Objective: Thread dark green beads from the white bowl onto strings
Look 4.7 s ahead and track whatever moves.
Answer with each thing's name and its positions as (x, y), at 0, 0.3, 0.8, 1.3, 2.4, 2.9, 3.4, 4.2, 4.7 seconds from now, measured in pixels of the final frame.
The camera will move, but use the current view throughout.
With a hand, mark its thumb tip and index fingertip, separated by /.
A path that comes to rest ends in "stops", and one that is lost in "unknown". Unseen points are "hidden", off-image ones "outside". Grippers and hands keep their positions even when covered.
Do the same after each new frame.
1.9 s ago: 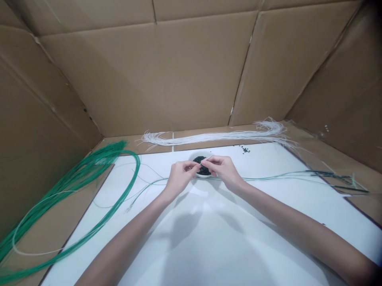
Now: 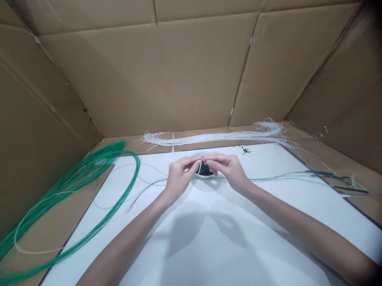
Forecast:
beaded green and white string pair: (200, 166) (202, 170) (202, 171) (203, 170) (202, 170) (200, 167) (199, 163) (193, 157) (196, 157)
left hand: (200, 163)/(202, 158) (202, 165)/(197, 149) (203, 168)/(202, 169) (202, 168)/(203, 169) (203, 168)/(204, 169) (202, 166)/(203, 166) (190, 165)/(196, 165) (188, 160)/(187, 162) (192, 159)/(192, 162)
right hand: (207, 164)/(200, 163) (206, 165)/(203, 165) (207, 168)/(205, 169) (207, 164)/(206, 166) (206, 162)/(207, 165) (209, 162)/(205, 162) (219, 148)/(218, 151) (214, 153)/(213, 153) (206, 158)/(206, 143)

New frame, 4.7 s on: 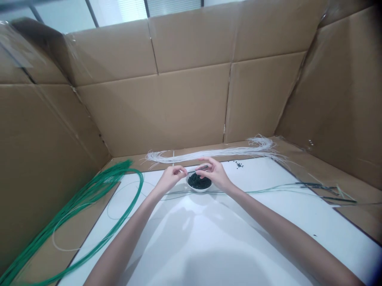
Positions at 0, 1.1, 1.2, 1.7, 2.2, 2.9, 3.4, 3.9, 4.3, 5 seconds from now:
beaded green and white string pair: (190, 172) (195, 171) (195, 171) (198, 172) (199, 172) (199, 173) (199, 173) (199, 173) (197, 176) (214, 186)
left hand: (187, 173)/(187, 177) (198, 173)/(198, 170) (198, 174)/(198, 171) (197, 176)/(198, 174) (196, 176)/(199, 174) (198, 177)/(200, 176) (194, 178)/(202, 174) (194, 179)/(202, 171) (181, 183)/(185, 178) (164, 191)/(162, 195)
right hand: (198, 172)/(199, 160) (202, 173)/(204, 160) (202, 174)/(205, 161) (204, 176)/(207, 161) (205, 177)/(207, 162) (202, 178)/(205, 161) (204, 176)/(207, 160) (204, 175)/(207, 161) (222, 176)/(223, 172) (308, 184)/(313, 186)

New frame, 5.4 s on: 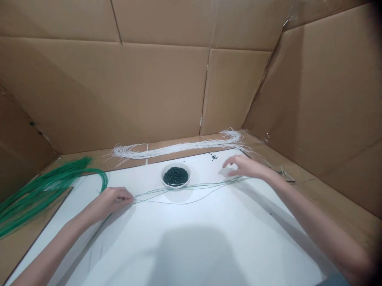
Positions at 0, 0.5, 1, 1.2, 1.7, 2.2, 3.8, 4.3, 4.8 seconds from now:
beaded green and white string pair: (188, 198) (168, 192) hidden hidden hidden hidden hidden hidden hidden
single white string: hidden hidden hidden hidden hidden hidden hidden (228, 43) (209, 60)
left hand: (133, 199)/(134, 203) (128, 199)/(132, 198) (158, 193)/(161, 199) (132, 197)/(133, 205) (126, 179)/(127, 181) (158, 157)/(159, 155) (171, 154)/(169, 148) (195, 123)/(186, 107) (166, 112)/(178, 113)
right hand: (230, 175)/(224, 170) (204, 191)/(195, 187) (202, 189)/(200, 191) (203, 188)/(201, 191) (190, 151)/(188, 152) (184, 151)/(184, 147) unknown

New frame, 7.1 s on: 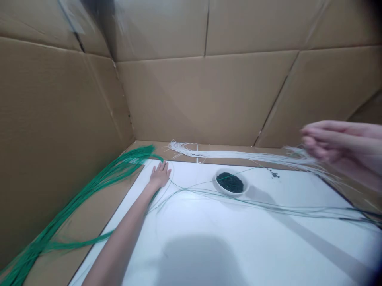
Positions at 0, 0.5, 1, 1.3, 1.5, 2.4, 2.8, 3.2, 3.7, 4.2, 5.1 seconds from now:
single white string: hidden hidden hidden (287, 183) (262, 194) (253, 196) (248, 187) (240, 179) (242, 177) (257, 134) (335, 118)
single green string: (230, 176) (237, 189) (246, 206) (254, 221) (231, 198) (228, 210) (227, 196) (222, 192) (240, 180) (255, 136) (335, 119)
left hand: (170, 170)/(168, 164) (171, 170)/(168, 163) (190, 161)/(190, 152) (271, 156)/(258, 139) (265, 156)/(263, 154) (235, 228)/(211, 229) (226, 238)/(237, 249) (223, 227)/(224, 236) (240, 185)/(240, 188) (242, 140)/(239, 144) (210, 132)/(209, 133)

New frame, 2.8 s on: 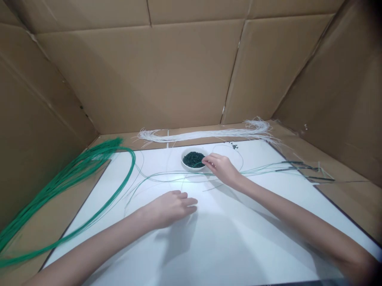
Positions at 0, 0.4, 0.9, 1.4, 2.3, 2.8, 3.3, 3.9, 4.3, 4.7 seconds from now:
single white string: (204, 161) (198, 155) (191, 153) (200, 110) (265, 88) (244, 92) (146, 136) (132, 138) stops
single green string: (187, 173) (182, 171) (189, 156) (198, 112) (264, 89) (244, 92) (146, 137) (122, 141) (124, 141) (125, 137)
left hand: (183, 208)/(192, 214) (183, 200)/(185, 207) (189, 161)/(191, 163) (188, 118)/(189, 123) (168, 115)/(169, 116) (115, 107)/(117, 108) (85, 128)/(84, 127) (191, 127)/(193, 129) (182, 143)/(183, 147) (184, 148)/(184, 151)
right hand: (205, 162)/(201, 165) (198, 157)/(196, 160) (196, 152)/(188, 148) (212, 104)/(210, 108) unknown

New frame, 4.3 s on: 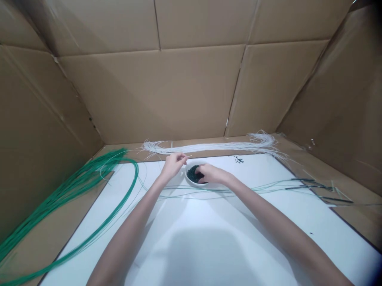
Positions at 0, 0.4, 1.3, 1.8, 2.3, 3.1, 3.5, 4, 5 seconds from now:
dark green bead: hidden (197, 174) (199, 165) (199, 165) (201, 168) (200, 165) (204, 164) (204, 164) (201, 166)
left hand: (187, 158)/(188, 161) (189, 163)/(189, 166) (194, 166)/(195, 169) (194, 165)/(194, 167) (193, 165)/(192, 168) (192, 163)/(192, 166) (196, 165)/(196, 168) (197, 166)/(197, 169) (197, 168)/(199, 170)
right hand: (199, 179)/(196, 174) (200, 176)/(199, 178) (199, 165)/(199, 168) (200, 165)/(200, 166) (201, 172)/(198, 169) (201, 166)/(199, 166) (205, 165)/(204, 164) (205, 167)/(205, 165) (204, 166)/(203, 170)

